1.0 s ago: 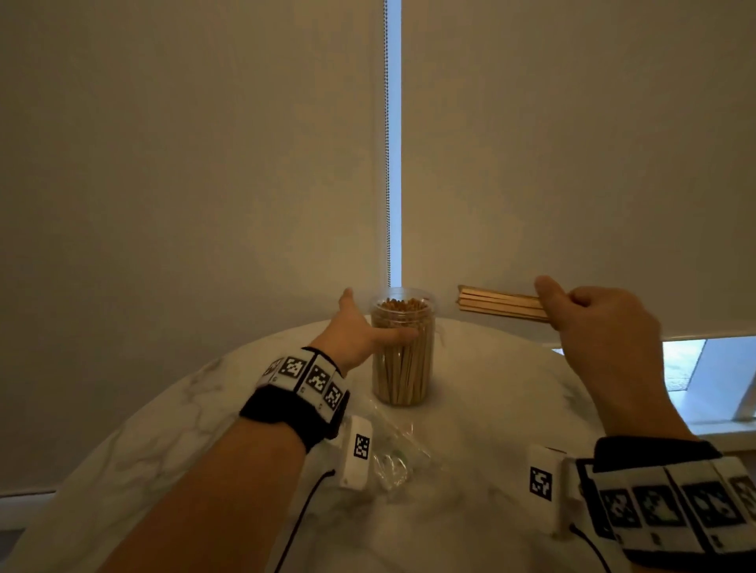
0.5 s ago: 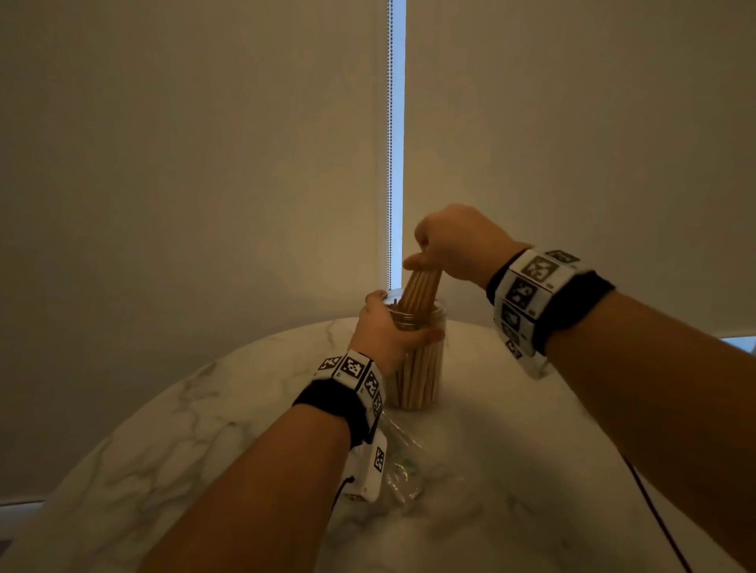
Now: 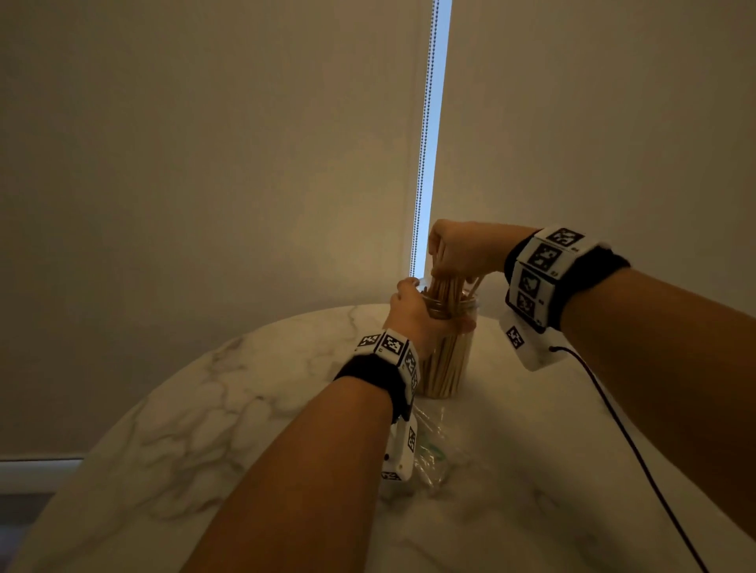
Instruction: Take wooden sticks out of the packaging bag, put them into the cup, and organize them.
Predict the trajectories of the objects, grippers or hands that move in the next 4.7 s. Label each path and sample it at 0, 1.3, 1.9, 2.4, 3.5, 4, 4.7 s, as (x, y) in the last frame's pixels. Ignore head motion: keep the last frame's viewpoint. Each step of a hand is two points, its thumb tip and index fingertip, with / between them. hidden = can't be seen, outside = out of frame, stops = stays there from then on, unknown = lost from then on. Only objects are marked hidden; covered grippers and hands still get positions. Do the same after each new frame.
bundle of wooden sticks: (446, 287) (434, 277) (435, 278) (433, 282) (439, 285) (432, 283) (432, 286)
right hand: (434, 273)/(435, 255) (456, 284)/(451, 294) (437, 283)/(437, 255) (457, 288)/(438, 290) (450, 269)/(451, 268) (441, 269)/(433, 255) (416, 253)/(413, 245)

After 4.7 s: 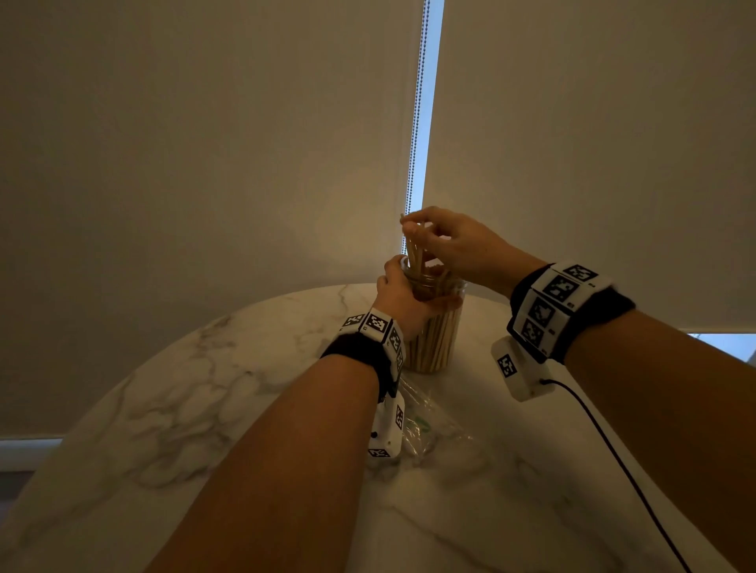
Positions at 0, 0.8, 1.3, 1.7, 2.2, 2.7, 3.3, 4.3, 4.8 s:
bundle of wooden sticks: (421, 261) (432, 268) (430, 272) (428, 273) (428, 275) hidden hidden hidden hidden
right hand: (404, 227)/(402, 220) (434, 244)/(435, 242) (439, 261)/(435, 254) (440, 255)/(437, 255) (424, 235)/(434, 254) (427, 256)/(429, 257) (412, 253)/(423, 269) (413, 269)/(404, 262) (419, 253)/(432, 260)

